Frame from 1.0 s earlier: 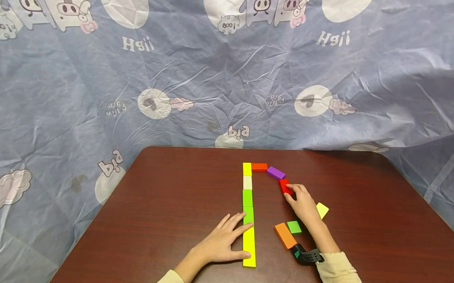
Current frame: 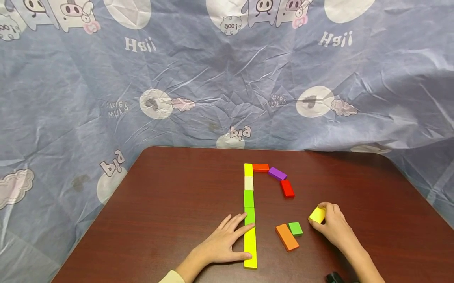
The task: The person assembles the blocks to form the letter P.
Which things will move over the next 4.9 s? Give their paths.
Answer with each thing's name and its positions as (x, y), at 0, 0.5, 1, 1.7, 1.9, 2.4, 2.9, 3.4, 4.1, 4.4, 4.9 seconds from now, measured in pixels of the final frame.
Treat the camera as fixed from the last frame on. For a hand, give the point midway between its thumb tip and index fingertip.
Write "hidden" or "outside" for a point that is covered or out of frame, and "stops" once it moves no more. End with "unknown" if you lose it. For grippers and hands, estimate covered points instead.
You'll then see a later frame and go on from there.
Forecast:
pale yellow block: (318, 215) (293, 207) (292, 205) (288, 204) (289, 204) (293, 202) stops
orange rectangular block: (287, 237) (287, 237) (287, 237) (287, 237) (287, 237) (285, 237) (275, 224) (266, 211) (265, 210) (265, 210) (277, 213)
right hand: (320, 215) (297, 210) (296, 208) (293, 207) (294, 206) (287, 232) (274, 224) (266, 212) (282, 213) (273, 213) (282, 215)

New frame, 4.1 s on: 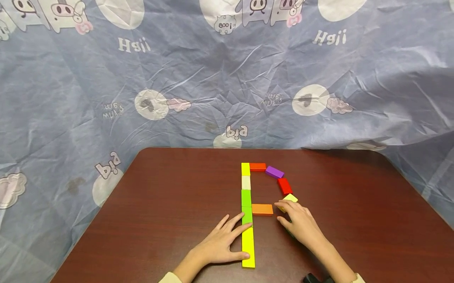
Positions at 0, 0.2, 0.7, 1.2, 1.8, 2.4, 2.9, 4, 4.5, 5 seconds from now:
orange rectangular block: (262, 209) (262, 209) (274, 212) (275, 213) (276, 214) (276, 214) (276, 212) hidden (271, 210) (271, 209)
small green square block: (291, 230) (291, 230) (291, 230) (291, 230) (291, 230) (291, 230) (291, 230) (261, 207) (256, 208) (256, 208)
right hand: (279, 212) (270, 212) (279, 214) (284, 208) (294, 205) (294, 202) (280, 214) (265, 209) (265, 209) (272, 210)

